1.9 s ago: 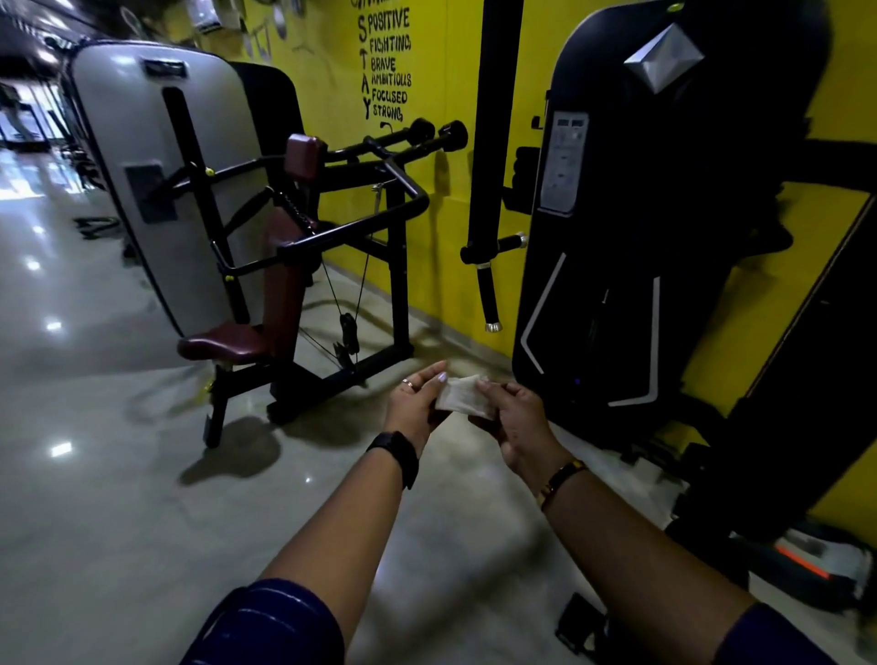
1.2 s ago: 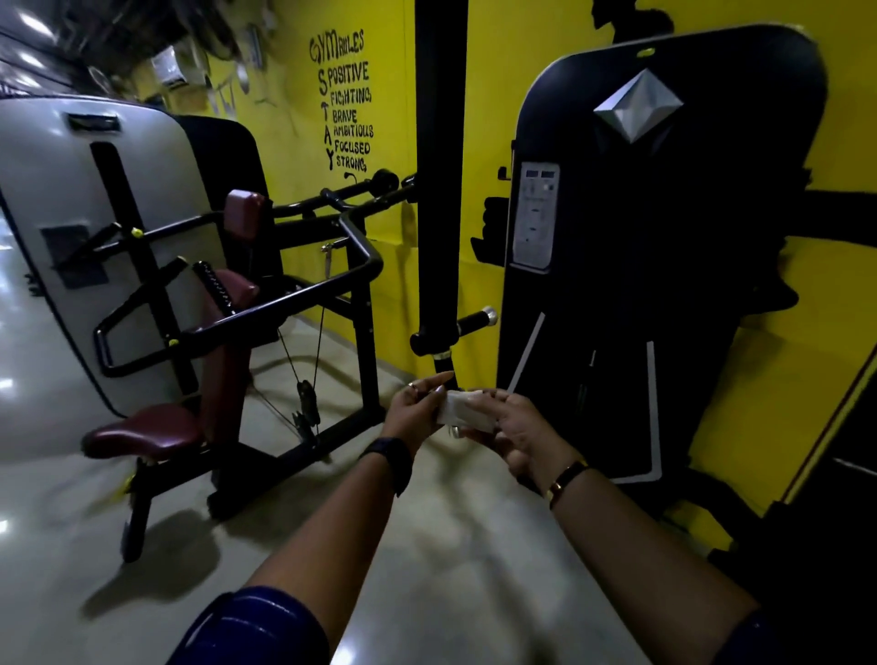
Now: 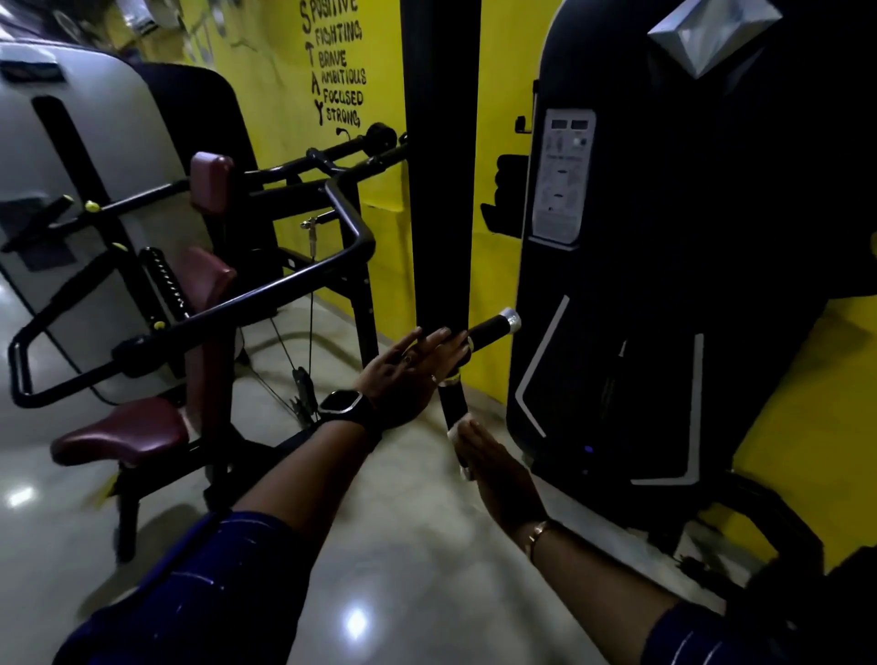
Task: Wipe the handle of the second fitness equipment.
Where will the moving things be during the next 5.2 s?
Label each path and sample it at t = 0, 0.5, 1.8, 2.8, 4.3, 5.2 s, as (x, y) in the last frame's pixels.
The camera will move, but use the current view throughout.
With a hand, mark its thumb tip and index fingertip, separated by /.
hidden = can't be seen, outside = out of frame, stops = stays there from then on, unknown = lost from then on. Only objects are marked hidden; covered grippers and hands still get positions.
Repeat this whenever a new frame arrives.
white wet wipe: (459, 432) (452, 447) (442, 435) (448, 445) (484, 474) (464, 479)
left hand: (438, 366)/(466, 340) (433, 370)/(465, 339) (467, 353)/(486, 323) (461, 356)/(473, 326) stops
right hand: (485, 450)/(468, 410) (477, 460)/(464, 462) (473, 458)/(457, 447) (474, 456)/(460, 457) (483, 468)/(476, 448) (505, 439)/(464, 466)

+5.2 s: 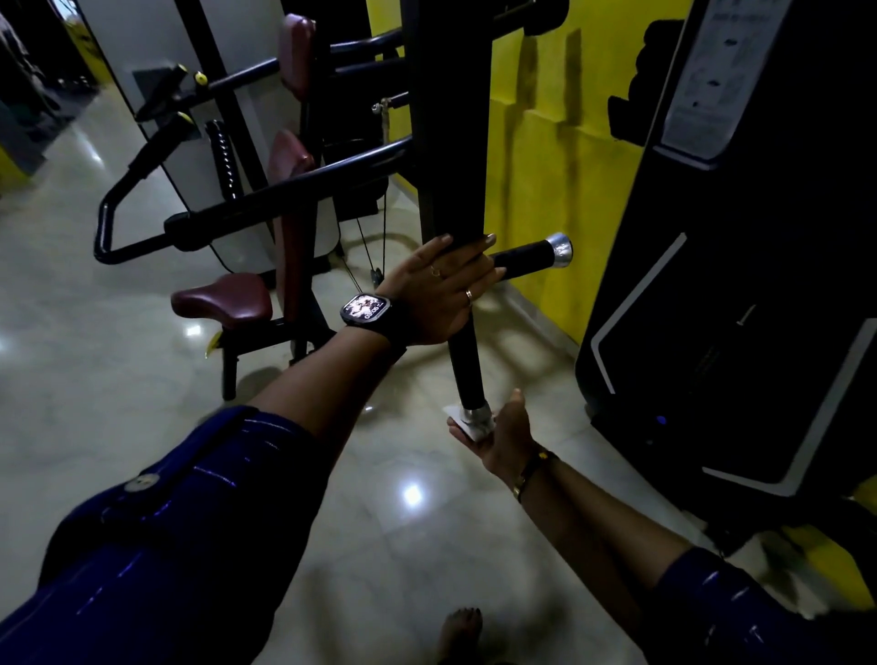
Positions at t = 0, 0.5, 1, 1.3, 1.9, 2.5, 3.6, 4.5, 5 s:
white wet wipe: (465, 422) (471, 425) (479, 405) (478, 379) (478, 326) (483, 358) (442, 362) (456, 414) (483, 308)
left hand: (463, 287)/(493, 255) (464, 286)/(495, 254) (464, 285)/(494, 253) (462, 284)/(493, 253) (484, 291)/(491, 256) (462, 288)/(497, 254) stops
right hand: (521, 393)/(471, 408) (505, 408)/(466, 416) (440, 441)/(486, 392) (470, 408)/(484, 379) (478, 330)/(459, 327) (484, 361)/(474, 358) (444, 363)/(435, 361) (485, 433)/(466, 422) (475, 314)/(459, 299)

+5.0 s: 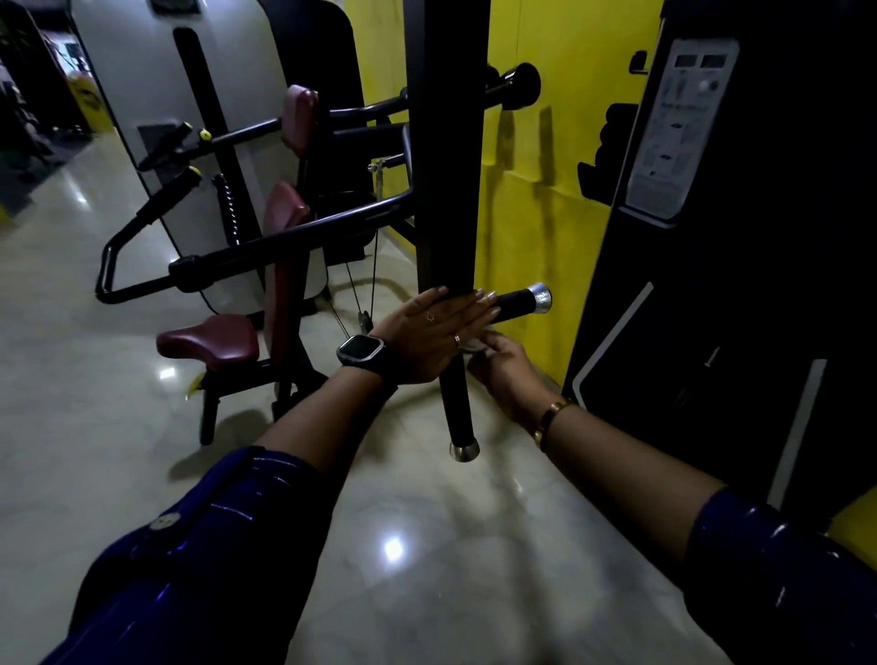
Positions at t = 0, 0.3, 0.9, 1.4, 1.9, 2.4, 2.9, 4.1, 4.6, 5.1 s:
white wet wipe: (474, 347) (440, 396) (471, 463) (519, 420) (488, 296) hidden hidden (520, 285) (545, 287) (553, 300)
left hand: (455, 333)/(495, 298) (455, 328)/(494, 299) (456, 328)/(494, 298) (460, 319)/(468, 263) (480, 308)/(478, 243) (480, 319)/(480, 249) (481, 320)/(481, 251) (480, 317)/(483, 252) (477, 315)/(483, 250) (475, 312)/(481, 248)
right hand: (468, 353)/(452, 339) (458, 388)/(439, 392) (487, 456)/(468, 458) (522, 422)/(518, 413) (499, 331)/(473, 290) (503, 343)/(477, 291) (504, 338)/(479, 293) (514, 284)/(509, 292) (550, 292)/(543, 278) (563, 296)/(546, 290)

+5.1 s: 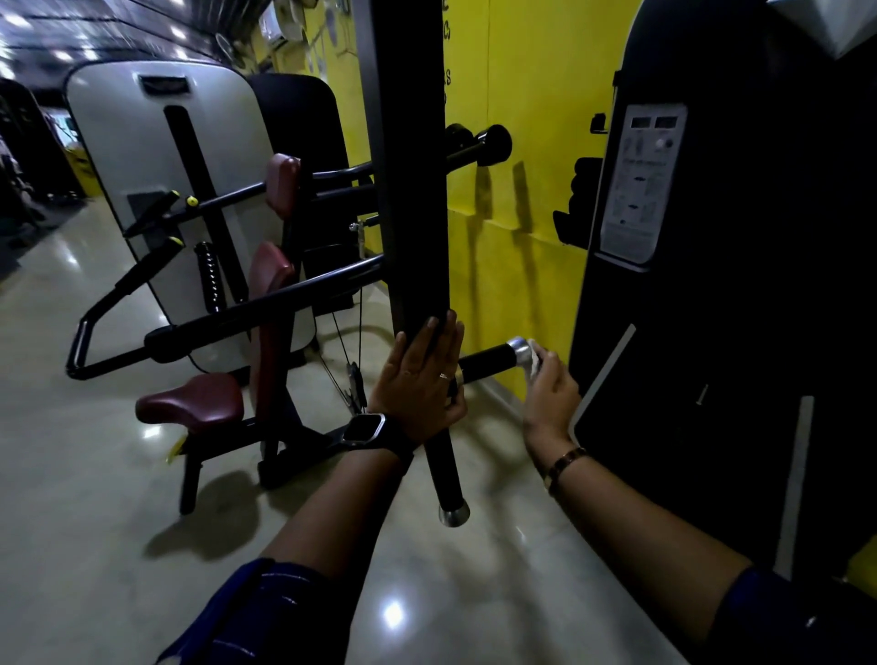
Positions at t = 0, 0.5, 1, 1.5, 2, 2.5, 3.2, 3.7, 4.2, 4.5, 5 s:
white wet wipe: (533, 358) (503, 384) (490, 384) (543, 327) (488, 348) (477, 358) (475, 361) (493, 349) (512, 338) (522, 332) (522, 341)
right hand: (543, 354)/(526, 348) (542, 346)/(495, 349) (501, 372)/(489, 355) (555, 323)/(560, 305) (466, 373)/(455, 360) (478, 394)/(457, 365) (502, 403)/(474, 360) (463, 382)/(452, 370) (481, 369)/(461, 358) (528, 358)/(506, 344) (498, 333)/(486, 350)

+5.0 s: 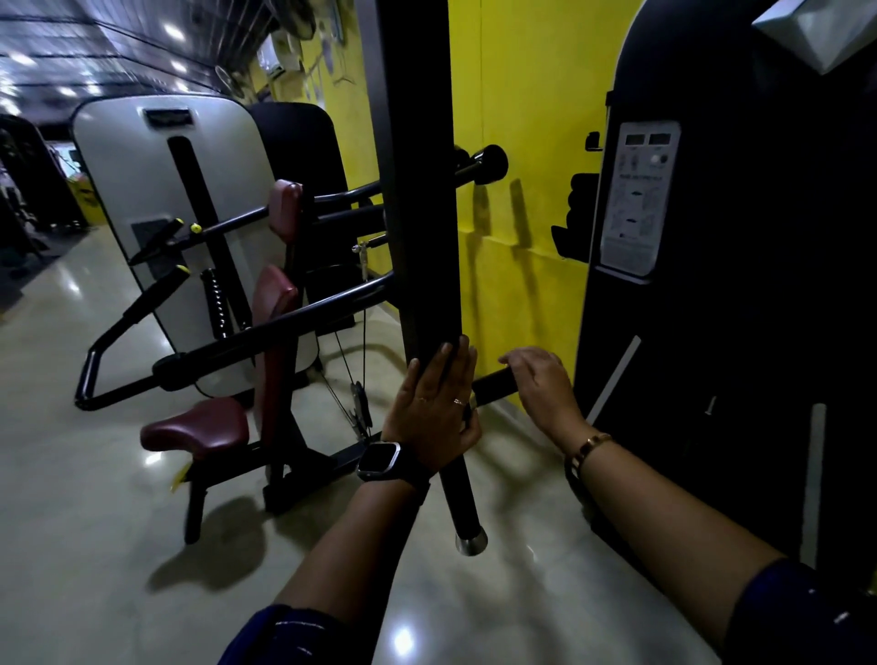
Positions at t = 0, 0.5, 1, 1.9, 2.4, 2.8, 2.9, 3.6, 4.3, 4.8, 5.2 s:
white wet wipe: (531, 358) (531, 367) (529, 363) (507, 404) (501, 415) (489, 432) (499, 418) (479, 438) (457, 459) (447, 449) (447, 491)
left hand: (468, 401)/(469, 340) (468, 401)/(469, 340) (467, 402)/(468, 339) (467, 406)/(468, 342) (470, 402)/(469, 340) (469, 402)/(469, 341) (467, 404)/(468, 340) (470, 405)/(469, 342) (463, 401)/(475, 354) (459, 401)/(478, 362) (458, 406)/(474, 362)
right hand: (508, 351)/(496, 368) (522, 369)/(525, 361) (507, 355)/(516, 360) (504, 363)/(499, 368) (496, 410)/(493, 397) (478, 413)/(468, 395) (496, 409)/(491, 393) (478, 385)/(458, 359) (458, 500)/(447, 493) (459, 486)/(439, 462) (451, 525)/(431, 513)

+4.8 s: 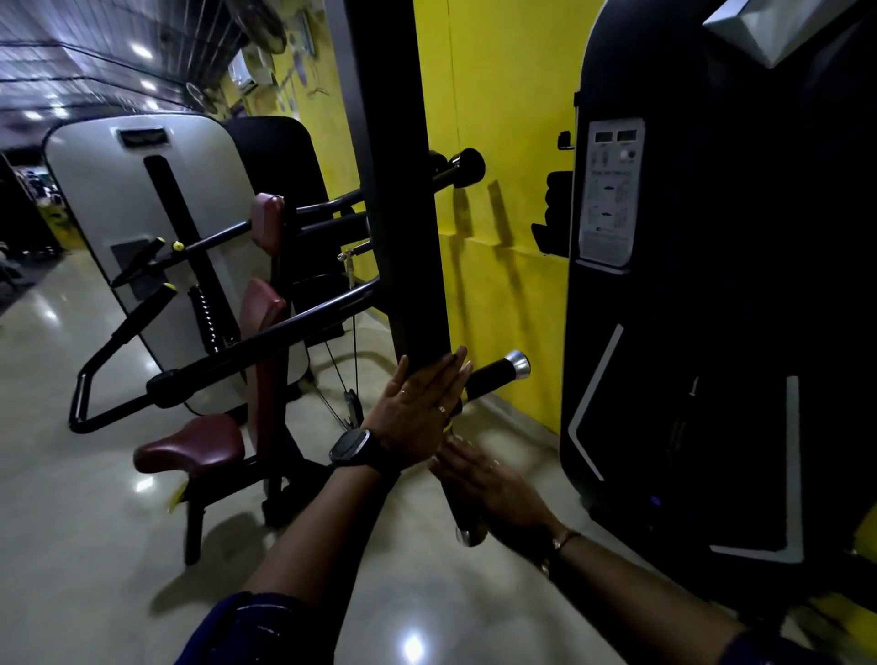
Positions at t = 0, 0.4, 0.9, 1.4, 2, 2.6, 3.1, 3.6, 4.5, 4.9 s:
white wet wipe: (444, 441) (446, 484) (459, 524) (471, 520) (482, 522) (492, 524) (469, 529) (466, 536) (502, 419) (487, 377)
right hand: (457, 476)/(436, 455) (452, 515)/(432, 507) (482, 544)/(459, 543) (496, 533)/(471, 505) (450, 447)/(435, 457) (487, 490)/(474, 510) (480, 463)/(462, 510) (463, 481)/(463, 525) (493, 407)/(488, 403) (485, 411)/(457, 382)

